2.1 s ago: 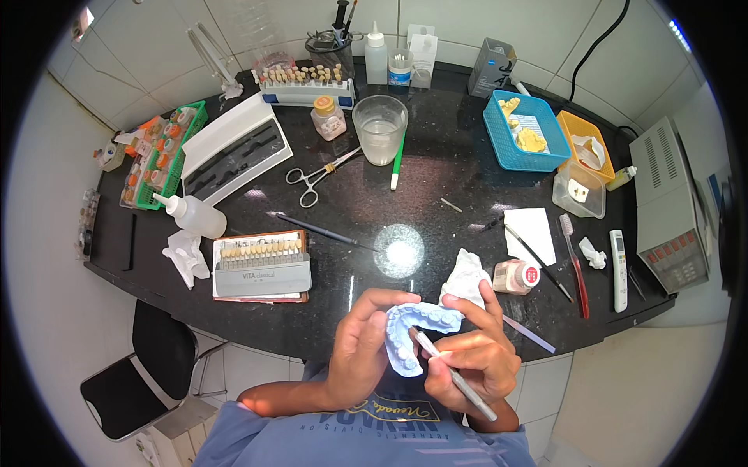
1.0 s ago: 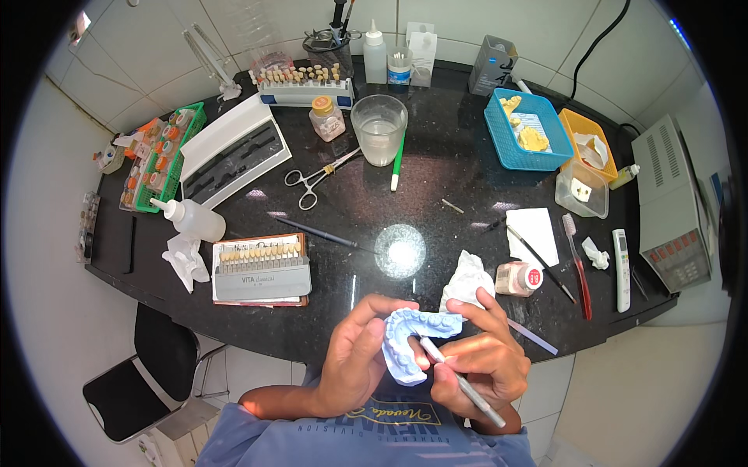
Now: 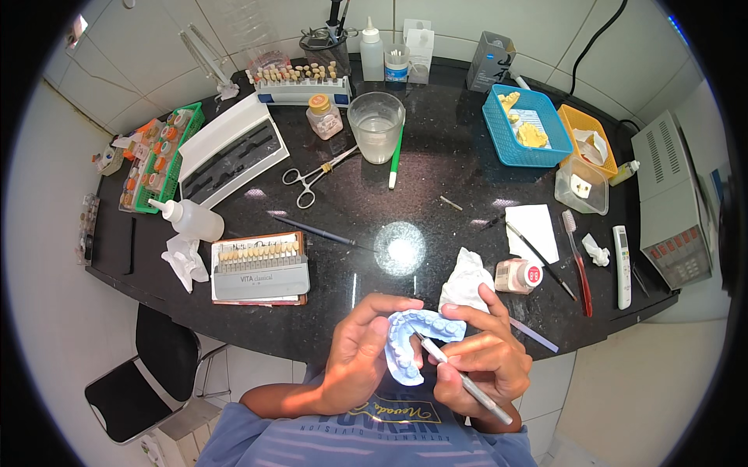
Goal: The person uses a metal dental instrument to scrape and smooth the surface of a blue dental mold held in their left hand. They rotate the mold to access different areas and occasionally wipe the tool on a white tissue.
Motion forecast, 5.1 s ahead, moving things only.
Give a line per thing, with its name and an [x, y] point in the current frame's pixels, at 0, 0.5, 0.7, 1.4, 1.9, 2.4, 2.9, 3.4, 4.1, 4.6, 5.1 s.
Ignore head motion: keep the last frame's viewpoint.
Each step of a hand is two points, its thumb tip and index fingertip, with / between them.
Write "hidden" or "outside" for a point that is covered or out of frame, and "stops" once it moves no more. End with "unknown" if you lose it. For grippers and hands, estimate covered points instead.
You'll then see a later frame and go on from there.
metal-handled carving knife: [462, 378] [464, 378] [461, 379] [473, 346] [476, 366] [492, 368] [490, 378] [489, 380] [499, 368] [499, 366] [494, 362]
left hand: [379, 314]/[412, 300] [377, 309]/[413, 305] [376, 308]/[413, 304] [382, 303]/[424, 298] [400, 324]/[410, 273] [375, 319]/[415, 297] [376, 320]/[421, 308] [377, 320]/[420, 318] [387, 315]/[415, 298] [395, 339]/[401, 306] [394, 346]/[399, 306]
right hand: [435, 360]/[456, 362] [439, 359]/[459, 360] [436, 356]/[456, 362] [432, 352]/[460, 335] [433, 360]/[462, 327] [439, 353]/[460, 339] [435, 353]/[456, 351] [429, 364]/[449, 355] [448, 355]/[474, 340] [432, 341]/[454, 333] [429, 341]/[451, 334]

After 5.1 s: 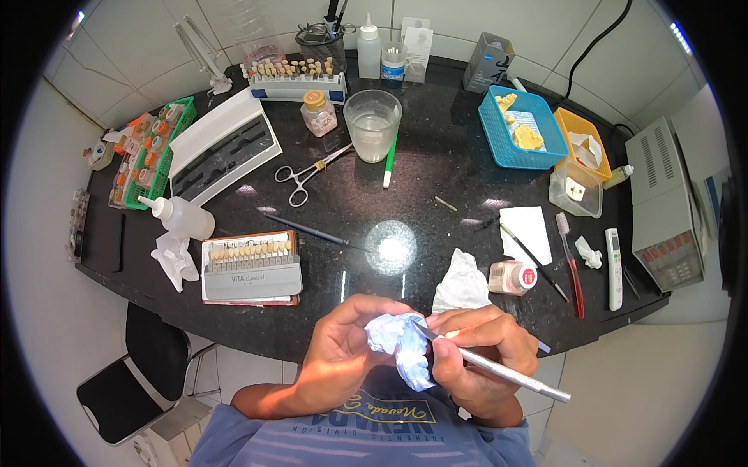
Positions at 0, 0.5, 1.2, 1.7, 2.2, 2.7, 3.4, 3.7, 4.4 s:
metal-handled carving knife: [491, 364] [483, 379] [490, 378] [482, 379] [477, 377] [480, 380] [486, 375] [487, 372] [493, 372]
left hand: [390, 349]/[394, 308] [391, 350]/[398, 305] [384, 340]/[409, 312] stops
right hand: [425, 343]/[447, 337] [422, 346]/[442, 342] [433, 357]/[457, 346] [432, 352]/[453, 345] [431, 351]/[450, 346] [433, 355]/[452, 350] [426, 352]/[450, 347] [430, 353]/[448, 347] [438, 357]/[458, 351]

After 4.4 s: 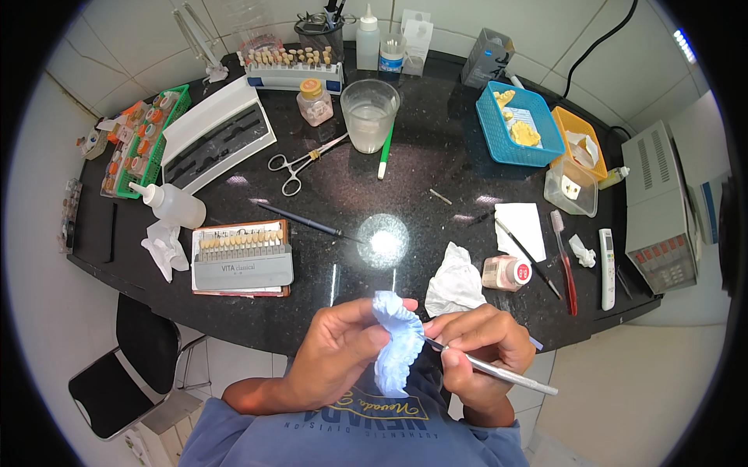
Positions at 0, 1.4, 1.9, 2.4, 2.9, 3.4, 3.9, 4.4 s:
metal-handled carving knife: [489, 368] [479, 373] [491, 370] [480, 373] [476, 373] [473, 375] [479, 377] [491, 373]
left hand: [381, 332]/[404, 301] [375, 340]/[400, 306] [377, 343]/[400, 302] [388, 357]/[397, 303] [399, 353]/[394, 307] [383, 355]/[396, 313] [390, 353]/[400, 311] [394, 345]/[394, 306]
right hand: [432, 352]/[453, 345] [428, 347]/[447, 348] [428, 348]/[448, 337] [426, 345]/[449, 342] [420, 340]/[440, 338] [420, 347]/[447, 349] [423, 347]/[450, 351] [431, 350]/[451, 344]

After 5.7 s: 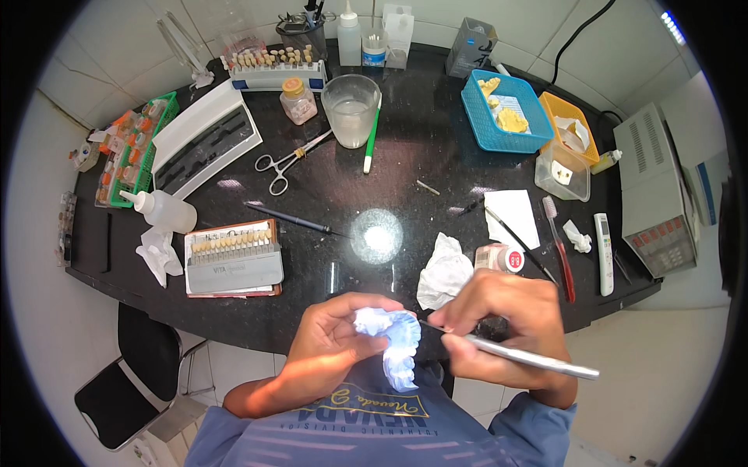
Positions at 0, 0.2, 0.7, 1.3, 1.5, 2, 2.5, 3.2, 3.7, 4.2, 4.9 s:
blue dental mold: [397, 337] [378, 320] [367, 327] [363, 330] [363, 331] [370, 331] [370, 331] [369, 342] [376, 339] [377, 342] [372, 352]
metal-handled carving knife: [508, 353] [506, 363] [445, 388] [437, 384] [437, 383] [445, 384] [445, 382] [473, 375] [477, 371] [487, 366] [502, 364]
left hand: [385, 337]/[389, 304] [386, 340]/[356, 294] [388, 346]/[347, 312] [383, 341]/[343, 317] [388, 343]/[342, 318] [393, 344]/[353, 317] [395, 344]/[351, 315] [371, 356]/[358, 315] [372, 349]/[363, 314] [367, 352]/[370, 313] [370, 370]/[367, 321]
right hand: [450, 339]/[468, 331] [442, 350]/[477, 327] [395, 361]/[425, 361] [392, 358]/[413, 356] [391, 358]/[413, 355] [399, 357]/[426, 360] [401, 357]/[420, 355] [430, 356]/[443, 353] [432, 357]/[447, 348] [442, 362]/[451, 342] [457, 374]/[469, 352]

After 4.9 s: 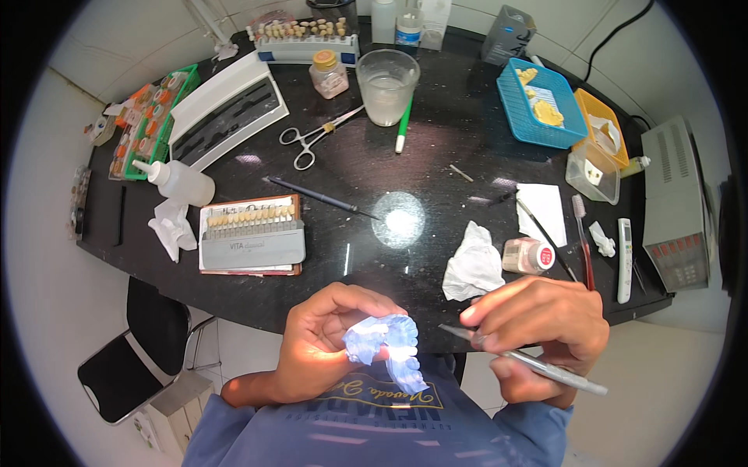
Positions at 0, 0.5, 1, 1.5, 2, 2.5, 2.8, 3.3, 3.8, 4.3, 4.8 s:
blue dental mold: [389, 341] [367, 338] [367, 338] [368, 346] [371, 351] stops
metal-handled carving knife: [525, 361] [443, 386] [438, 384] [442, 395] [453, 393] [451, 396] [452, 400] [452, 393] [451, 398] [454, 398] [458, 396]
left hand: [386, 360]/[386, 309] [380, 347]/[354, 314] [384, 349]/[353, 318] [391, 353]/[357, 330] [396, 359]/[361, 335] [398, 361]/[363, 335] [397, 360]/[363, 337] [396, 358]/[364, 335] stops
right hand: [478, 369]/[493, 347] [388, 359]/[410, 355] [387, 354]/[406, 353] [390, 364]/[411, 367] [395, 368]/[422, 366] [400, 366]/[419, 367] [401, 365]/[421, 370] [400, 363]/[418, 364] [402, 365]/[421, 370] [399, 368]/[427, 371] [404, 364]/[431, 367]

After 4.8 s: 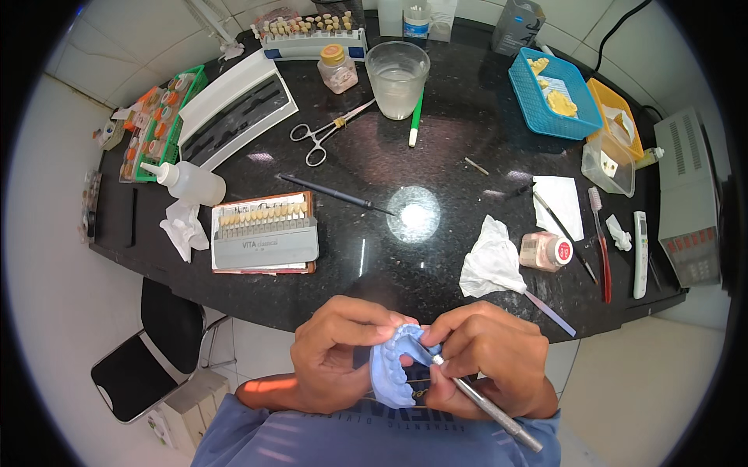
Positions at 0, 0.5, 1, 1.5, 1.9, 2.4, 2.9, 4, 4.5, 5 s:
blue dental mold: [395, 350] [400, 361] [409, 359] [401, 340] [394, 339] [391, 342] [392, 348] [396, 352] stops
metal-handled carving knife: [479, 399] [500, 389] [505, 387] [508, 400] [466, 404] [463, 403] [463, 413] [469, 410] stops
left hand: [412, 359]/[391, 335] [404, 370]/[392, 342] [407, 367]/[398, 337] [417, 355]/[394, 311] [416, 347]/[381, 316] [417, 345]/[381, 321] [417, 351]/[383, 329] [421, 356]/[393, 334] stops
right hand: [425, 366]/[453, 369] [450, 387]/[461, 363] [459, 369]/[483, 361] [447, 378]/[478, 365] [414, 362]/[438, 369] [413, 360]/[440, 371] [410, 375]/[434, 376] [417, 381]/[440, 379] [419, 380]/[443, 379] [422, 380]/[449, 379]

